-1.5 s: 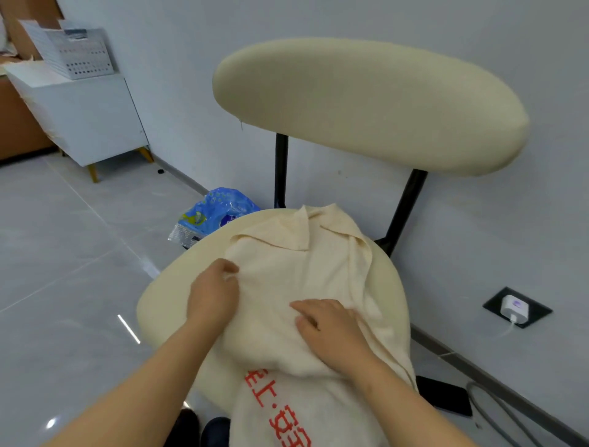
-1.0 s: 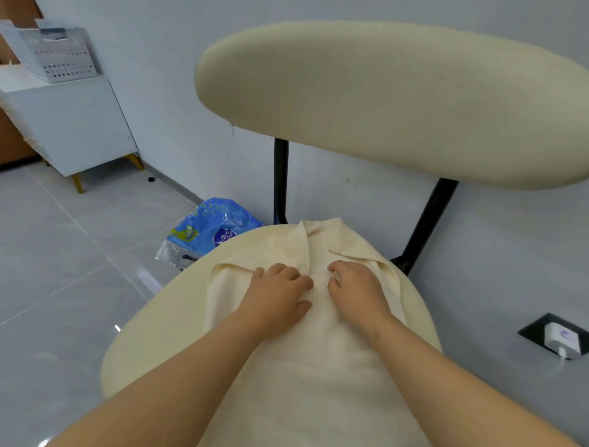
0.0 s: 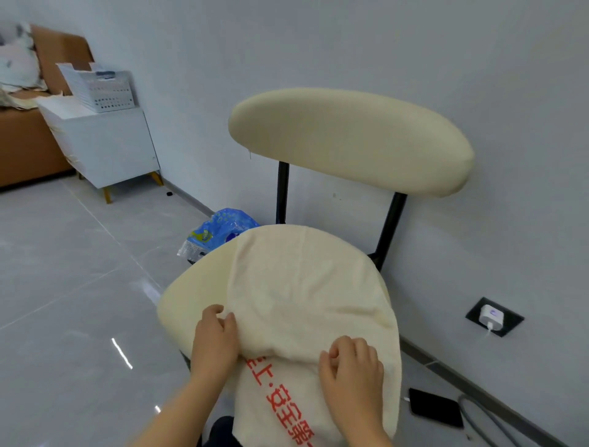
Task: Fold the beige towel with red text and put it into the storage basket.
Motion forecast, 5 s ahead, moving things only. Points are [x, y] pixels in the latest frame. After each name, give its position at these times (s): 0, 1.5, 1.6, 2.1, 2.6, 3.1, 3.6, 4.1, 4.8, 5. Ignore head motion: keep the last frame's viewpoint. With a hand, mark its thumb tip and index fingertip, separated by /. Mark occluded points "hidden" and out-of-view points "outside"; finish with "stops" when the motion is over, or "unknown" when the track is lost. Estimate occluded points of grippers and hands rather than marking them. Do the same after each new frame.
beige towel with red text: [308, 332] [306, 322] [306, 323] [294, 360] [296, 355] [296, 359] [302, 347] [298, 336] [298, 324] [289, 321]
left hand: [230, 311]/[222, 304] [265, 324]/[260, 327] [269, 327]/[259, 326] [259, 390]/[264, 386] [253, 305]/[237, 286] [270, 344]/[274, 299] [252, 254]/[254, 266] [256, 260]/[246, 264] [252, 250]/[248, 249] [243, 239]/[237, 244]
right hand: [318, 359]/[327, 360] [331, 315]/[331, 321] [307, 336]/[315, 321] [299, 396]/[295, 392] [342, 305]/[355, 293] [338, 334]/[336, 324] [376, 261]/[372, 262] [345, 285]/[361, 279] [357, 277]/[351, 272] [351, 269]/[344, 271]

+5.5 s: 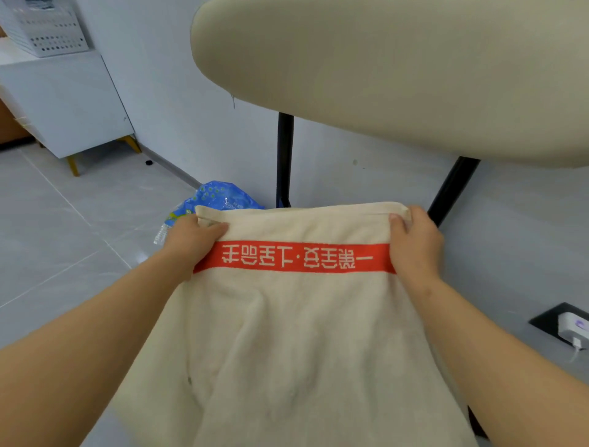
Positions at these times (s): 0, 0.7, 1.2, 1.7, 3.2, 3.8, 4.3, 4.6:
beige towel with red text: [313, 327] [310, 354] [325, 352] [325, 352] [313, 376] [293, 438] [292, 403] [291, 372]
left hand: [225, 223]/[220, 227] [192, 394]/[191, 406] [261, 426]/[266, 386] [265, 408]/[259, 435] [201, 400]/[200, 377] outside [170, 319]/[140, 307] [183, 289]/[169, 289]
right hand: [400, 218]/[398, 223] [418, 437]/[444, 392] outside/[414, 426] outside/[408, 413] [472, 424]/[478, 438] outside [401, 322]/[408, 314] [381, 279]/[392, 269]

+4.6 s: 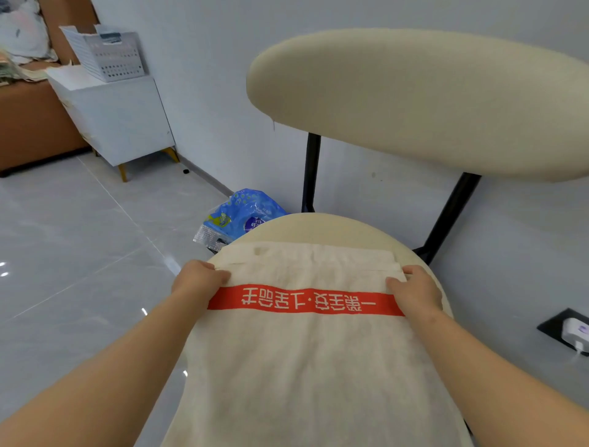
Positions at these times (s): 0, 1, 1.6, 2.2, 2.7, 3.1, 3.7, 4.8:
beige towel with red text: [313, 346] [315, 320] [310, 312] [400, 256] hidden hidden [349, 349] [332, 328]
left hand: [228, 273]/[217, 273] [241, 240]/[236, 246] [236, 192]/[229, 201] outside unknown
right hand: [392, 274]/[402, 267] [378, 249]/[384, 247] [396, 238]/[398, 239] unknown

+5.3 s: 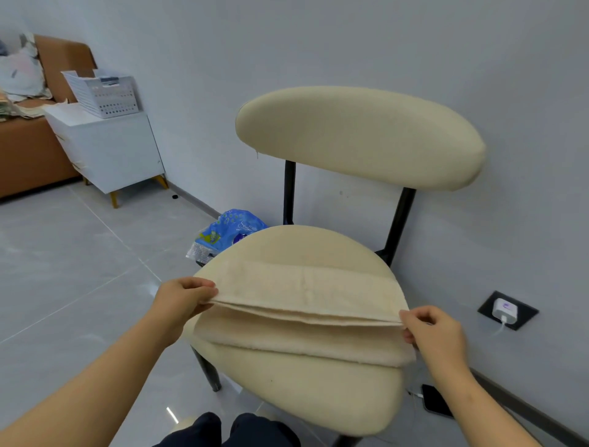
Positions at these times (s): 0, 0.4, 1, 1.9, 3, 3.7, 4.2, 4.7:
beige towel with red text: [306, 312] [307, 313] [309, 315] [314, 310] [268, 316] [266, 313] [263, 330] [145, 155]
left hand: [216, 294]/[214, 289] [213, 315]/[215, 311] [222, 313]/[238, 300] [310, 296]/[307, 283] [255, 293]/[258, 275] [253, 277]/[247, 260] [252, 299]/[237, 324] [108, 131]/[109, 153]
right hand: [402, 312]/[403, 321] [396, 351]/[403, 351] [390, 347]/[406, 343] [378, 261]/[389, 269] [269, 293]/[274, 266] [273, 279]/[294, 257] [284, 312]/[291, 318] [178, 139]/[180, 142]

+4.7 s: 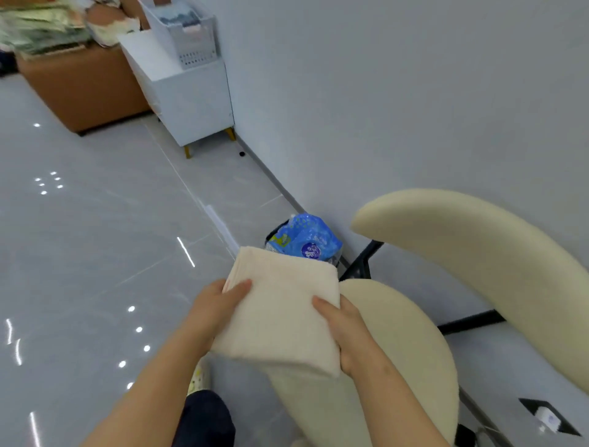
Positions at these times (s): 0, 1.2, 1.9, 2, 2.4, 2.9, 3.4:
beige towel with red text: [281, 311] [136, 22] outside outside [179, 11] [177, 16] [181, 29]
left hand: [249, 278]/[245, 286] [110, 0]/[115, 19] outside outside outside [166, 17]/[180, 15] [173, 25]/[186, 24]
right hand: [311, 301]/[309, 292] [154, 11]/[156, 12] outside outside [188, 11]/[196, 18] [180, 10]/[196, 7] [176, 32]/[196, 26]

